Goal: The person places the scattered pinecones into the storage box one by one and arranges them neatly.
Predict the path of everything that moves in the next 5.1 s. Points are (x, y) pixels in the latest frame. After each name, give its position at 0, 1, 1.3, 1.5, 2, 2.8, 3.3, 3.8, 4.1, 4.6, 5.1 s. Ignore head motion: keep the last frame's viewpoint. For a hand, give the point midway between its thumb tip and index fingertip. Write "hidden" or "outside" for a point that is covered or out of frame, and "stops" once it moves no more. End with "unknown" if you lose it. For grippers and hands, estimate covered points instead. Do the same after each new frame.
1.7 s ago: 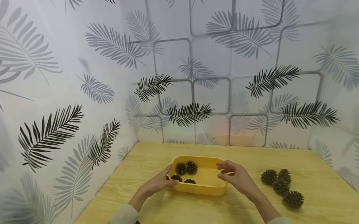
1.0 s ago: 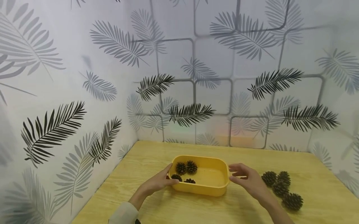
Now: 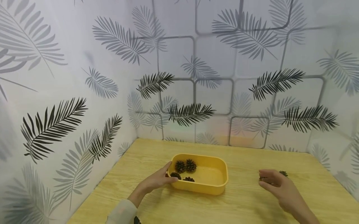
brown pinecone: (292, 203) (292, 203) (292, 203) (292, 203) (291, 201) (292, 202) (292, 199) (292, 197) (290, 195) (287, 193) (283, 191)
right hand: (253, 171) (281, 175) (282, 179) (283, 181) (281, 185) (280, 190) (279, 188) (279, 184) (278, 183) (275, 179) (272, 178)

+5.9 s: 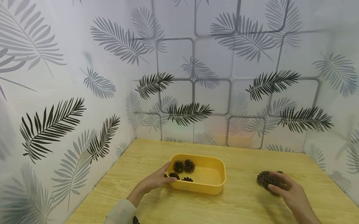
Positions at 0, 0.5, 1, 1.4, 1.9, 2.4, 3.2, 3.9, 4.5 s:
brown pinecone: (271, 182) (267, 181) (261, 179) (257, 177) (252, 172) (247, 168) (234, 164) (225, 163) (219, 162)
right hand: (262, 171) (257, 171) (253, 168) (250, 167) (246, 162) (241, 159) (229, 156) (221, 154) (215, 155)

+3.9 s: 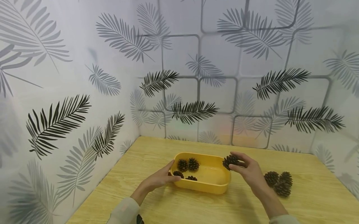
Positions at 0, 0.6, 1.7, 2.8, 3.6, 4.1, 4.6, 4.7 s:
brown pinecone: (231, 162) (224, 161) (216, 161) (209, 162) (209, 163) (208, 164) stops
right hand: (227, 154) (220, 154) (212, 154) (205, 155) (204, 158) stops

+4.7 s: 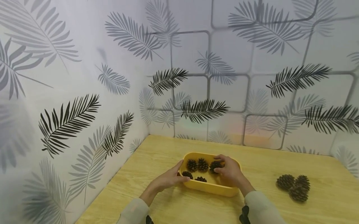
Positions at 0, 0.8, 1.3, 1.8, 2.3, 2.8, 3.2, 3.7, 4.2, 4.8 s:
right hand: (212, 160) (215, 157) (214, 154) (215, 153) (222, 154) (232, 156) (242, 157) (253, 158) (260, 160) (278, 167)

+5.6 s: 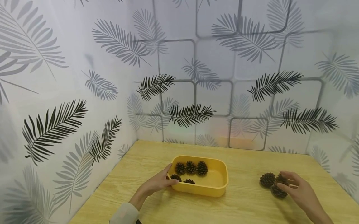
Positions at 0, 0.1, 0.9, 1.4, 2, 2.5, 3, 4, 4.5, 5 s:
brown pinecone: (279, 191) (279, 191) (279, 191) (279, 190) (279, 190) (281, 189) (281, 186) (270, 179) (259, 174) (250, 169)
right hand: (271, 171) (271, 172) (270, 177) (268, 180) (266, 182) (268, 181) (267, 177) (259, 170) (250, 166) (241, 162)

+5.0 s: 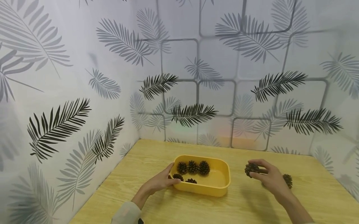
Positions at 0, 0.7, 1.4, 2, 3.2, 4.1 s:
brown pinecone: (252, 170) (239, 168) (225, 166) (217, 168) (206, 171) (206, 177)
right hand: (244, 162) (232, 161) (219, 159) (211, 161) (202, 166) (202, 172)

